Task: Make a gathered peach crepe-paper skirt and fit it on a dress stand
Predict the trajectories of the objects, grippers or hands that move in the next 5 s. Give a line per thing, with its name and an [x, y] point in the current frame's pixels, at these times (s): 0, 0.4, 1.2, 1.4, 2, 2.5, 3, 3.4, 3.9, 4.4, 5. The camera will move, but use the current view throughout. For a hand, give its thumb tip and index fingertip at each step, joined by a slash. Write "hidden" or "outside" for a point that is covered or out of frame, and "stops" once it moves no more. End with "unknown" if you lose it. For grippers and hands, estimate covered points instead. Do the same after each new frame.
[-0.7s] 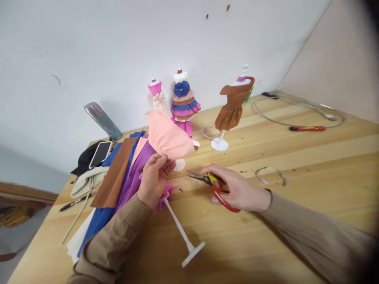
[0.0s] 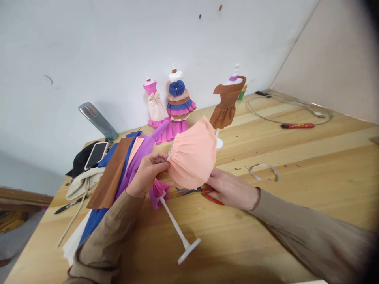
peach crepe-paper skirt: [193, 155] [202, 206] [193, 191] [193, 190] [203, 209] [199, 207] [198, 205] [195, 208] [197, 199] [192, 191] [186, 181]
red and yellow handled scissors: [203, 191] [202, 187] [201, 174] stops
white tape roll: [170, 153] [186, 168] [195, 165] [195, 166] [198, 174] [198, 172] [194, 171] [197, 173] [197, 167] [194, 161] [184, 151]
left hand: [172, 164]/[169, 160] [166, 179]/[174, 173] [170, 173]/[175, 173] [173, 174]/[173, 175] [177, 191]/[168, 193] [174, 193]/[169, 194] [172, 195]/[169, 197] [167, 199]/[167, 202] [169, 187]/[166, 190] [171, 179]/[166, 182] [161, 169]/[159, 172]
right hand: [208, 190]/[192, 182] [208, 171]/[201, 172] [209, 172]/[204, 176] [210, 172]/[204, 175] [216, 172]/[204, 172] [213, 168]/[220, 169] [216, 170]/[209, 172] [212, 172]/[209, 170] [214, 167]/[208, 164] [222, 160]/[212, 158] [223, 161]/[213, 154]

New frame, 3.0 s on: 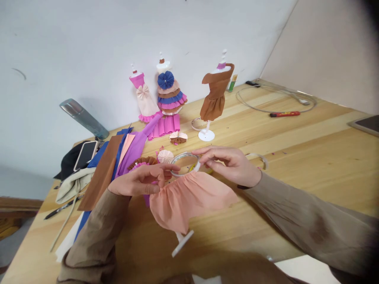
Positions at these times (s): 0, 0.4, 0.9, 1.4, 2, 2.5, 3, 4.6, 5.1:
peach crepe-paper skirt: [188, 199] [185, 202] [188, 193] [183, 185] [177, 176] [170, 168] [166, 167] [205, 191] [228, 182]
red and yellow handled scissors: [192, 167] [192, 167] [192, 167] [192, 167] [192, 167] [192, 167] [193, 181] hidden [190, 167]
white tape roll: [185, 165] [187, 167] [188, 161] [184, 155] [174, 146] [168, 141] [165, 138] hidden [206, 155]
left hand: [162, 192]/[159, 193] [157, 196]/[158, 198] [159, 184]/[156, 187] [161, 175]/[156, 178] [151, 166]/[149, 169] [147, 160]/[146, 164] [144, 158]/[143, 164] [174, 178]/[170, 181] [185, 181]/[182, 184]
right hand: [207, 163]/[200, 165] [202, 165]/[199, 164] [205, 159]/[198, 157] [212, 152]/[203, 151] [212, 153]/[203, 147] [208, 146]/[211, 154] [198, 192]/[201, 190] unknown

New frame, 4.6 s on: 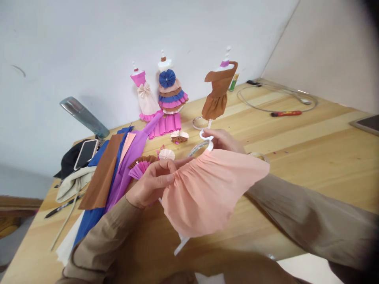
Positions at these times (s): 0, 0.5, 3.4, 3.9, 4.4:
peach crepe-paper skirt: [208, 189] [231, 181] [194, 172] [167, 147] [173, 150]
red and yellow handled scissors: hidden [192, 166] hidden [191, 172] [196, 176]
white tape roll: hidden [208, 154] [164, 156] hidden hidden
left hand: [177, 176]/[172, 180] [187, 180]/[184, 182] [170, 161]/[175, 164] [151, 147]/[156, 144] [156, 149]/[161, 149]

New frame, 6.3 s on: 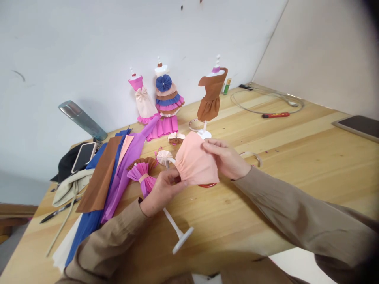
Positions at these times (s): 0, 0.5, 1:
peach crepe-paper skirt: [196, 160] [182, 152] [163, 143]
red and yellow handled scissors: [207, 185] [207, 185] [189, 174]
left hand: [194, 183]/[195, 181] [175, 164]/[177, 161] [152, 149]/[154, 142]
right hand: [200, 146]/[203, 151] [194, 159]/[195, 159] [205, 174]/[191, 170]

